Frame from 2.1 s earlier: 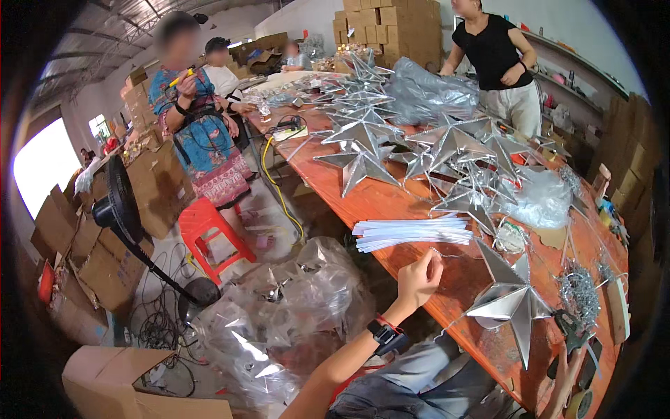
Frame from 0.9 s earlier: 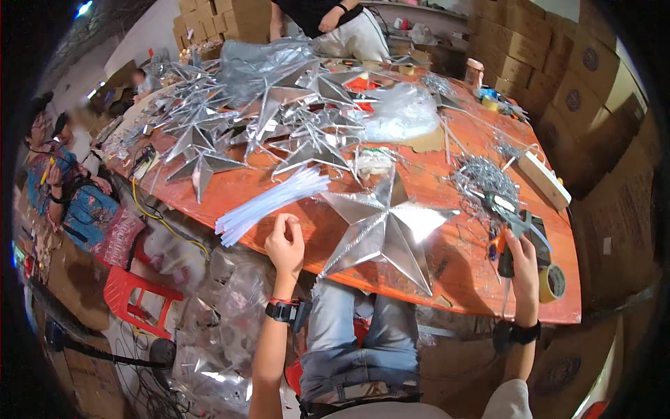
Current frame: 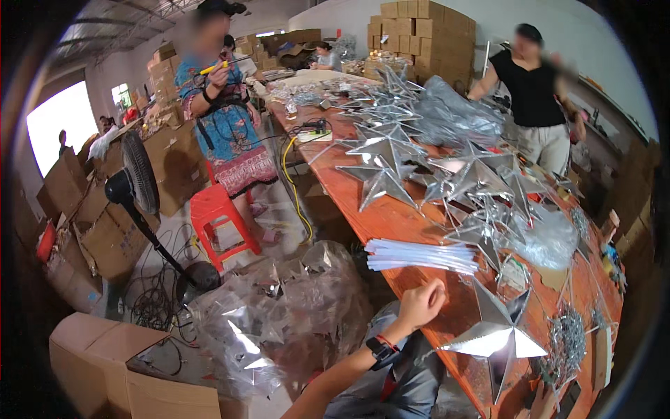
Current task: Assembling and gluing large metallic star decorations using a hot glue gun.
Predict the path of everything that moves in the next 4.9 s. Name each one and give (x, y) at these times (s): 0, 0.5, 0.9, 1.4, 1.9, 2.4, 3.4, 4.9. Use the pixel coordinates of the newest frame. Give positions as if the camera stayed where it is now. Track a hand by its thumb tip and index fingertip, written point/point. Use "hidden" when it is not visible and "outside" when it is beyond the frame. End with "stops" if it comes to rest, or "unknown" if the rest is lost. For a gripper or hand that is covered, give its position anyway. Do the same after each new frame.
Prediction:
left hand: (443, 289)/(440, 288) (455, 300)/(451, 296) (455, 299)/(450, 296) (455, 302)/(452, 298) (455, 305)/(451, 301) stops

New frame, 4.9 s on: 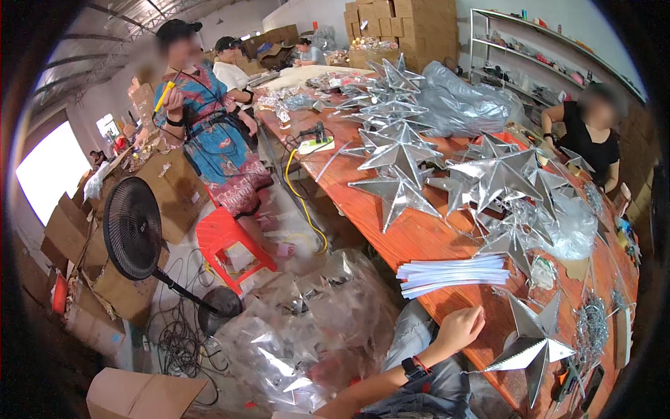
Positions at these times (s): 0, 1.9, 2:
left hand: (482, 316)/(477, 315) (470, 330)/(472, 326) (471, 330)/(473, 326)

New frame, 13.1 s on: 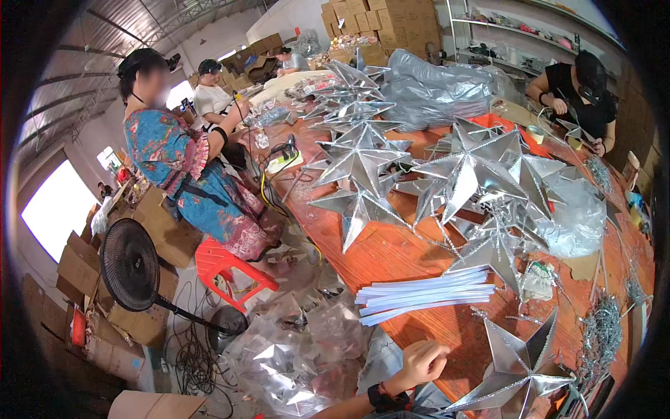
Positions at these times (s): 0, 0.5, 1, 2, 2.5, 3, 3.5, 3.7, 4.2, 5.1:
dark green hot glue gun: (571, 398) (571, 398) (571, 398) (571, 398) (571, 398) (571, 398) (571, 398) (571, 398) (571, 398) (584, 409)
left hand: (442, 352)/(445, 350) (442, 351)/(444, 351) (442, 352)/(445, 351) (442, 350)/(446, 350) (442, 352)/(445, 351) (441, 353)/(444, 352) (424, 338)/(428, 335) (429, 337)/(433, 337) (427, 327)/(433, 325) (474, 350)/(480, 338)

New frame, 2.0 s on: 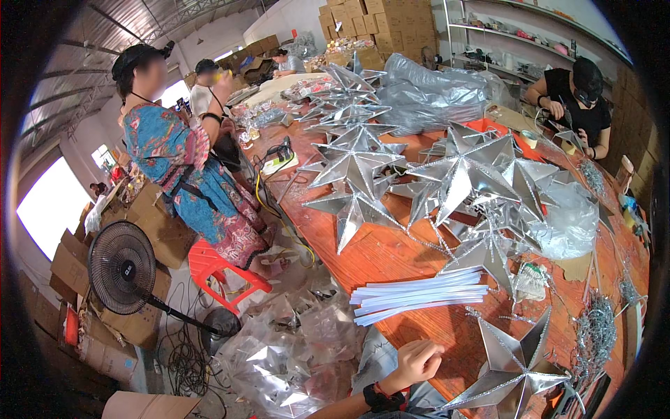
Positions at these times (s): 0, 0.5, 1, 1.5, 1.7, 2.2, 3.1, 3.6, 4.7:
dark green hot glue gun: (565, 396) (565, 396) (565, 396) (565, 396) (565, 396) (565, 396) (580, 407) (538, 407) outside
left hand: (437, 351)/(440, 351) (437, 352)/(439, 352) (436, 353)/(439, 352) (418, 339)/(422, 336) (423, 338)/(428, 338) (422, 328)/(427, 326) (469, 350)/(475, 338) (455, 327)/(466, 333) (458, 329)/(467, 328)

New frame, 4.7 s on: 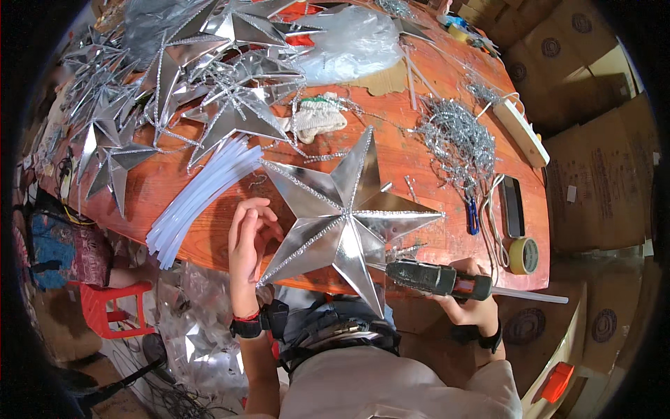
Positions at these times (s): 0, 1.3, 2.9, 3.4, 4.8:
dark green hot glue gun: (434, 280) (447, 316) (488, 287) (524, 288) (480, 302)
left hand: (252, 209)/(265, 202) (249, 208)/(261, 200) (435, 295)/(444, 273) (523, 250)/(523, 246) (301, 392)/(300, 388)
right hand: (430, 299)/(444, 272) (444, 336)/(457, 306) (490, 305)/(483, 269) (524, 306)/(514, 265) (323, 384)/(302, 362)

